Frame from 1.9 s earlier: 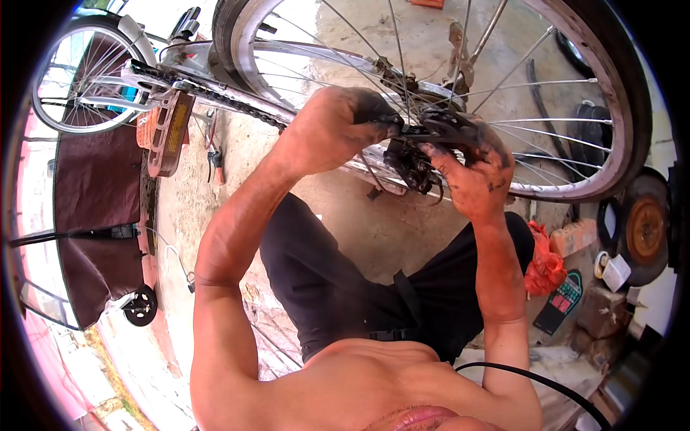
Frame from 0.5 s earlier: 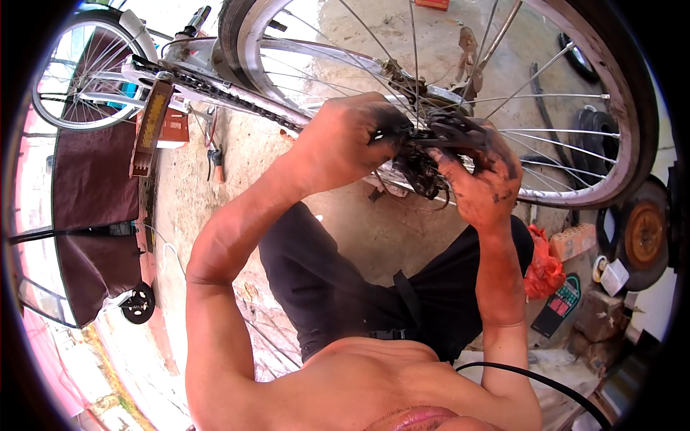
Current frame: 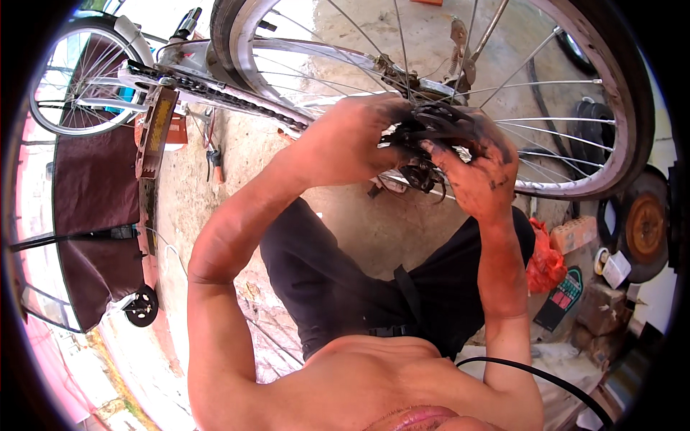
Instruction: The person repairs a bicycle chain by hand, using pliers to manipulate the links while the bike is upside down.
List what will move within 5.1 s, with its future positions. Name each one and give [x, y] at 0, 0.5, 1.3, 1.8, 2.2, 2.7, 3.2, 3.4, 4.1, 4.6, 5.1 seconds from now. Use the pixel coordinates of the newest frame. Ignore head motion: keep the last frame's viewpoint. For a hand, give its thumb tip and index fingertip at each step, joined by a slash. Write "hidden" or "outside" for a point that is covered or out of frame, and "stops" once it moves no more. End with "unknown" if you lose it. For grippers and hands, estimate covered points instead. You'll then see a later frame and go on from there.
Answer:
black bicycle chain: [257, 108] [278, 112] [297, 111] [299, 110] [292, 111] [285, 109] [274, 104] [268, 103] [244, 103] [251, 115] [257, 126]
left hand: [403, 150]/[421, 114] [410, 147]/[414, 123] [412, 145]/[421, 126] [409, 141]/[404, 129] [402, 142]/[409, 126] [404, 147]/[406, 128] [410, 149]/[419, 121] [413, 145]/[419, 119] [405, 135]/[425, 115] [391, 129]/[389, 131] [400, 131]/[389, 130]
right hand: [430, 142]/[437, 119] [435, 145]/[438, 127] [434, 170]/[437, 145] [456, 156]/[458, 141] [440, 154]/[445, 134] [437, 163]/[438, 149] [442, 159]/[440, 148] [442, 156]/[444, 139] [449, 152]/[458, 126] [451, 153]/[460, 126] [455, 148]/[464, 127]

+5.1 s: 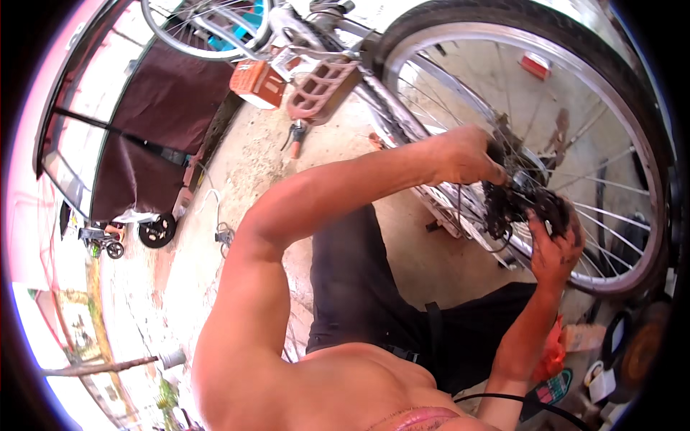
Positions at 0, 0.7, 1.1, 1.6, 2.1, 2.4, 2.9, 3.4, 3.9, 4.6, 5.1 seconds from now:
black bicycle chain: [390, 121] [390, 106] [389, 104] [487, 157] [497, 158] [495, 157] [490, 159] [469, 151] [469, 156] [487, 153] [488, 162]
black rear derailleur: [515, 205] [521, 207] [520, 205] [523, 206] [526, 206] [519, 204] [513, 207] [510, 215] [509, 218] [516, 237] [521, 253]
left hand: [504, 181]/[493, 177] [509, 174]/[497, 188] [504, 175]/[497, 188] [471, 148]/[460, 143] [483, 136]/[478, 137] [484, 132]/[477, 125] [481, 135]/[466, 128] [444, 116]/[439, 103] [448, 126]/[444, 110] [473, 132]/[464, 123] [470, 149]/[467, 134]
right hand: [534, 213]/[546, 199] [534, 215]/[547, 199] [534, 213]/[549, 196] [532, 216]/[547, 196] [534, 217]/[551, 194] [528, 223]/[551, 181] [520, 235]/[544, 197] [523, 243]/[537, 216] [519, 238]/[539, 219] [511, 236]/[530, 228] [511, 247]/[531, 236]

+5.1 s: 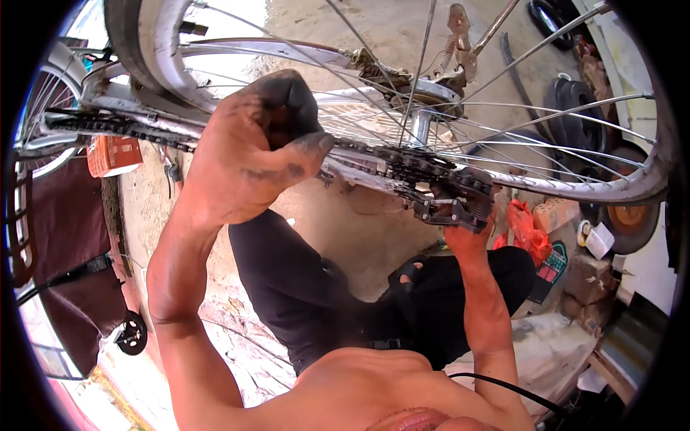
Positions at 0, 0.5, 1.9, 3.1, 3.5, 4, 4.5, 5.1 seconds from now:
black bicycle chain: [354, 147] [340, 140] [545, 357] [301, 141] [330, 162] [120, 159] [120, 159] [484, 204]
black rear derailleur: [455, 200] [451, 204] [449, 182] [462, 185] [460, 167] [391, 140] [394, 153] [388, 156]
left hand: [317, 143]/[303, 124] [292, 134]/[273, 120] [359, 104]/[263, 45] [190, 104]/[195, 86] [280, 138]/[274, 80] [349, 152]/[357, 98] [356, 140]/[372, 109] [363, 150]/[356, 108]
right hand: [439, 199]/[459, 175] [458, 203]/[468, 184] [468, 191]/[477, 157] [473, 175]/[479, 117] [469, 187]/[460, 154] [457, 170]/[450, 121] [443, 173]/[442, 131] [473, 189]/[486, 171]

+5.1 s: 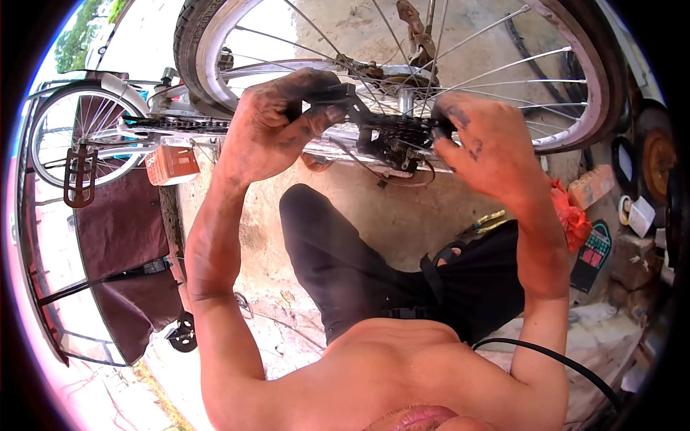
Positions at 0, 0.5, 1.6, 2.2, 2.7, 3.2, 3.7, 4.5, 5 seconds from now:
black bicycle chain: [415, 126] [438, 134] [402, 131] [385, 125] [205, 126] [205, 125] [201, 126] [352, 120] [208, 113]
black rear derailleur: [358, 116] [365, 116] [362, 118] [364, 117] [363, 116] [364, 117] [358, 118] [344, 127] [349, 120]
left hand: [336, 114]/[332, 91] [334, 107]/[341, 88] [329, 108]/[337, 80] [334, 111]/[336, 90] [336, 110]/[338, 89] [343, 108]/[349, 87] [320, 110]/[323, 89] [293, 123]/[291, 94] [320, 118]/[321, 91]
right hand: [443, 135]/[452, 119] [467, 135]/[471, 117] [437, 135]/[434, 126] [407, 129]/[400, 119] [394, 131]/[389, 116] [397, 140]/[386, 123] [416, 131]/[396, 108] [418, 139]/[421, 132] [403, 151]/[404, 140]

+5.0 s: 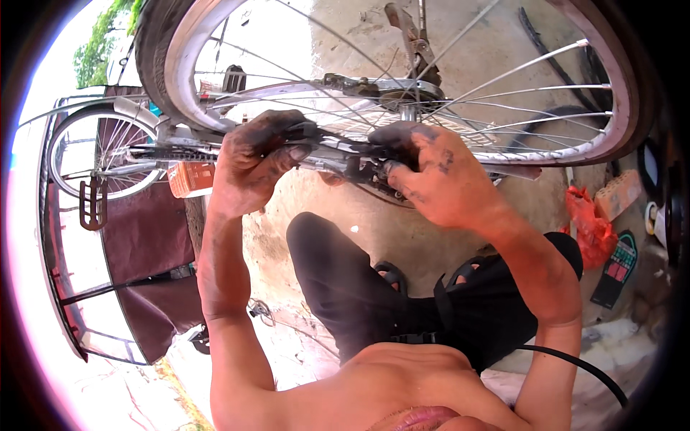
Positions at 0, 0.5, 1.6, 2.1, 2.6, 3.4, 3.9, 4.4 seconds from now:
black bicycle chain: [194, 154] [216, 147] [360, 159] [348, 150] [316, 147] [192, 160] [210, 173] [216, 166]
black rear derailleur: [336, 149] [374, 144] [415, 154] [416, 154] [405, 152] [418, 145] [408, 148] [407, 148]
left hand: [305, 150]/[306, 119] [359, 149]/[374, 114] [353, 161]/[359, 144] [324, 166]/[332, 149] [286, 165]/[297, 132] [338, 141]/[350, 124] [348, 156]/[353, 142] [345, 153]/[354, 140]
right hand: [400, 178]/[402, 165] [391, 170]/[370, 147] [395, 164]/[379, 141] [392, 161]/[376, 140] [397, 163]/[385, 141] [390, 159]/[381, 139] [388, 173]/[375, 143] [387, 152]/[375, 141]

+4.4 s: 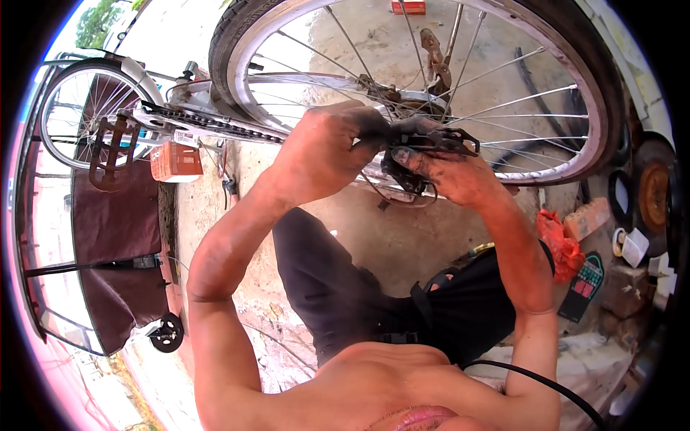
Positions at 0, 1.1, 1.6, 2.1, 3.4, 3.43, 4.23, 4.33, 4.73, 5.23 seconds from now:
black bicycle chain: [246, 131] [257, 131] [257, 134] [256, 132] [272, 122] [271, 122] [456, 138] [458, 135] [456, 126] [428, 142]
black rear derailleur: [420, 149] [418, 148] [416, 147] [416, 147] [425, 142] [423, 142] [389, 138] stops
left hand: [374, 142]/[383, 132] [380, 141]/[393, 130] [383, 142]/[388, 131] [385, 139]/[391, 131] [425, 156]/[434, 124] [425, 155]/[432, 125] [370, 129]/[380, 107] [362, 129]/[375, 107] [371, 132]/[381, 104] [384, 134]/[397, 107]
right hand: [406, 148]/[391, 140] [420, 173]/[413, 158] [421, 176]/[410, 158] [426, 177]/[411, 157] [425, 176]/[414, 156] [424, 176]/[412, 155] [511, 159]/[500, 138] [531, 148]/[515, 126] [544, 130]/[492, 104] [472, 118]/[473, 96]

